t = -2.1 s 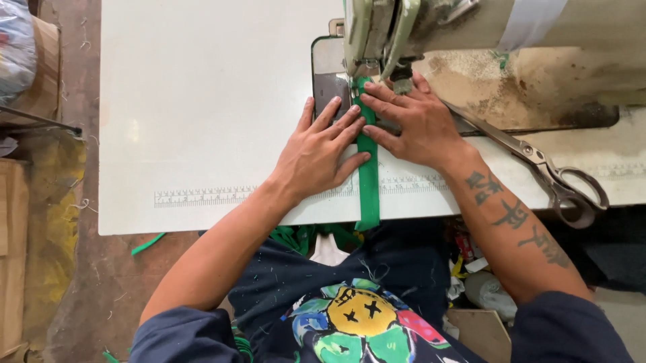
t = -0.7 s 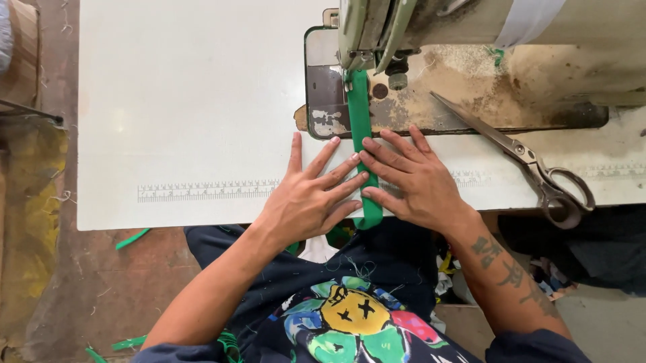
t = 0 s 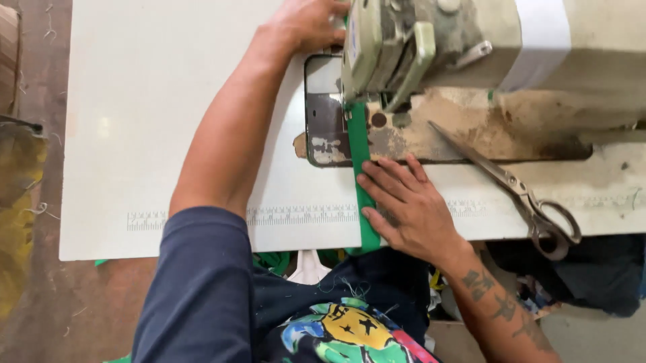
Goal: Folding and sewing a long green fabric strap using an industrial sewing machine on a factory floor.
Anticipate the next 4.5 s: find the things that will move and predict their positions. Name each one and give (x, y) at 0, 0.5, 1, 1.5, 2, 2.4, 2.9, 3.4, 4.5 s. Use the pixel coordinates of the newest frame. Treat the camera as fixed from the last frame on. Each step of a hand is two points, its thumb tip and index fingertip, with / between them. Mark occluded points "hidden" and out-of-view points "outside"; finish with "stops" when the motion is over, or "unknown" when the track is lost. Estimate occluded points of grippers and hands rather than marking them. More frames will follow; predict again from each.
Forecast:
long green fabric strap: (362, 166) (363, 155) (360, 169) (362, 186) (361, 178) stops
left hand: (356, 39)/(361, 16) outside (212, 362)/outside (359, 242)/(364, 217) (361, 245)/(367, 210) stops
right hand: (363, 211)/(357, 176) (364, 206)/(356, 167) (363, 209)/(356, 171) (358, 234)/(354, 193) (360, 223)/(354, 191) stops

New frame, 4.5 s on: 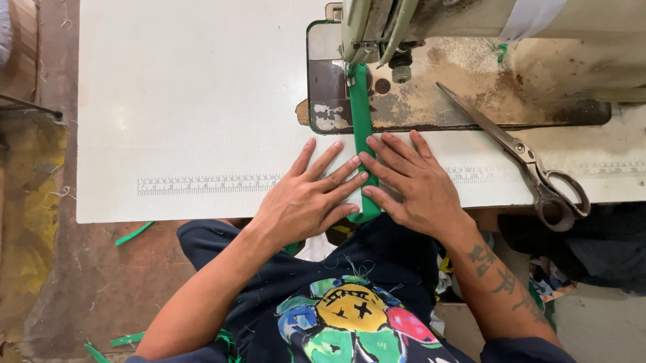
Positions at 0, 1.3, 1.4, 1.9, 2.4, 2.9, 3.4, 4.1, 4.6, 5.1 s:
large metal tailor scissors: (520, 150) (520, 150) (520, 150) (520, 150) (515, 148) (515, 122) stops
left hand: (362, 210)/(370, 175) (364, 208)/(373, 176) (364, 208)/(373, 176) (365, 208)/(373, 175) (359, 212)/(373, 183) (360, 213)/(372, 187) (359, 209)/(370, 184) (353, 4)/outside unknown
right hand: (362, 189)/(356, 154) (361, 189)/(356, 155) (361, 191)/(355, 156) (363, 193)/(358, 157) (509, 148)/(512, 127) (360, 204)/(356, 162) (361, 191)/(355, 163) (358, 152)/(358, 127) (364, 118)/(357, 85) (354, 130)/(350, 95)

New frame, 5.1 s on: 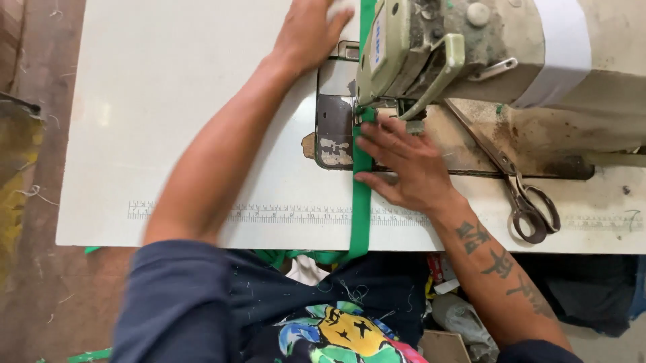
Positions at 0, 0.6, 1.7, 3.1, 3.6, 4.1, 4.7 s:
long green fabric strap: (361, 171) (365, 181) (368, 182) (369, 174) (369, 172) (369, 175) (371, 184)
right hand: (358, 168)/(359, 135) (362, 173)/(361, 137) (369, 156)/(364, 123) (363, 207)/(361, 177) (361, 208)/(360, 178) (361, 208)/(360, 177) (369, 274)/(365, 236)

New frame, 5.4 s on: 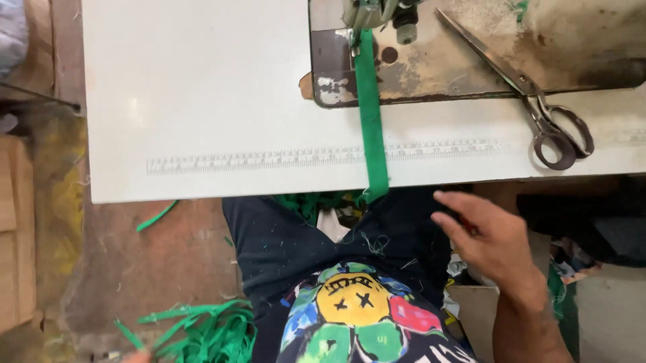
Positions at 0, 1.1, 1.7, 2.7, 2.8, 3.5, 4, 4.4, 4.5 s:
left hand: (186, 295)/(185, 287) (374, 168)/(381, 136) (374, 169)/(381, 136) (375, 169)/(381, 135) (376, 169)/(381, 135) (376, 167)/(382, 135) (375, 168)/(382, 138) (321, 83)/(342, 71) (314, 59)/(336, 48)
right hand: (439, 214)/(442, 191) (370, 152)/(364, 114) (370, 150)/(364, 114) (370, 151)/(364, 113) (370, 151)/(364, 113) (369, 153)/(364, 113) (370, 149)/(364, 114) (369, 160)/(368, 126) (370, 160)/(369, 126)

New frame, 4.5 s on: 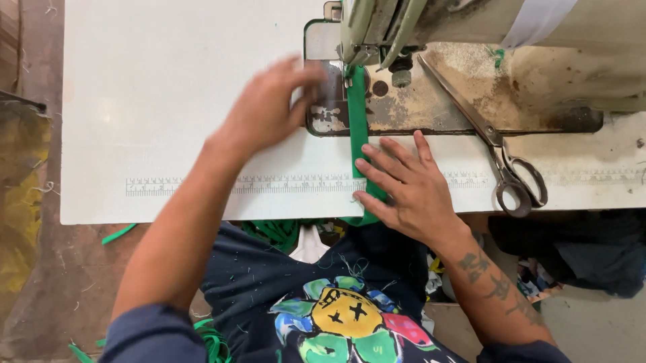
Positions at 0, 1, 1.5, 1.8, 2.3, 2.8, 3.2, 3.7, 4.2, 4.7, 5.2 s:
long green fabric strap: (358, 141) (369, 130) (366, 136) (368, 156) (360, 147) (360, 136) (358, 132) (354, 135) (348, 126) (356, 136) (361, 144)
right hand: (355, 193)/(356, 162) (352, 133)/(353, 92) (393, 205)/(392, 196) (357, 242)/(360, 234) (360, 216)/(368, 203) (351, 140)/(349, 102) (355, 133)/(354, 93) (350, 160)/(339, 128) (360, 159)/(362, 113) (351, 190)/(346, 153) (355, 185)/(353, 150)

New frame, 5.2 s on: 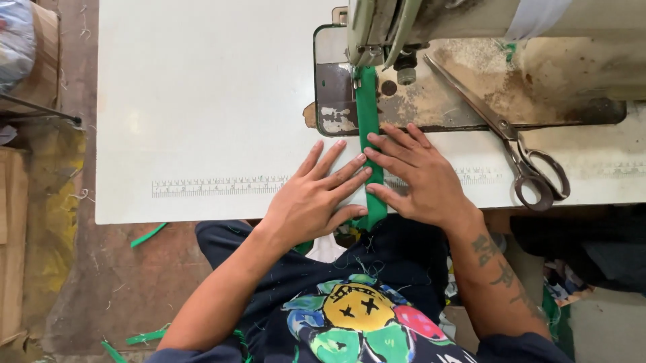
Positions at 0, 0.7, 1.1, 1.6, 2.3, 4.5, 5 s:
long green fabric strap: (370, 146) (369, 144) (370, 144) (369, 140) (370, 142) (358, 104) (349, 136)
large metal tailor scissors: (507, 132) (507, 132) (507, 132) (507, 132) (507, 132) (507, 132) (483, 172)
left hand: (371, 211)/(375, 170) (371, 209)/(377, 167) (378, 201)/(379, 160) (376, 190)/(380, 159) (377, 187)/(382, 154) outside outside
right hand: (365, 187)/(363, 152) (366, 181)/(361, 149) (371, 175)/(365, 139) (368, 183)/(363, 142) (370, 178)/(366, 138) (372, 162)/(361, 128) unknown

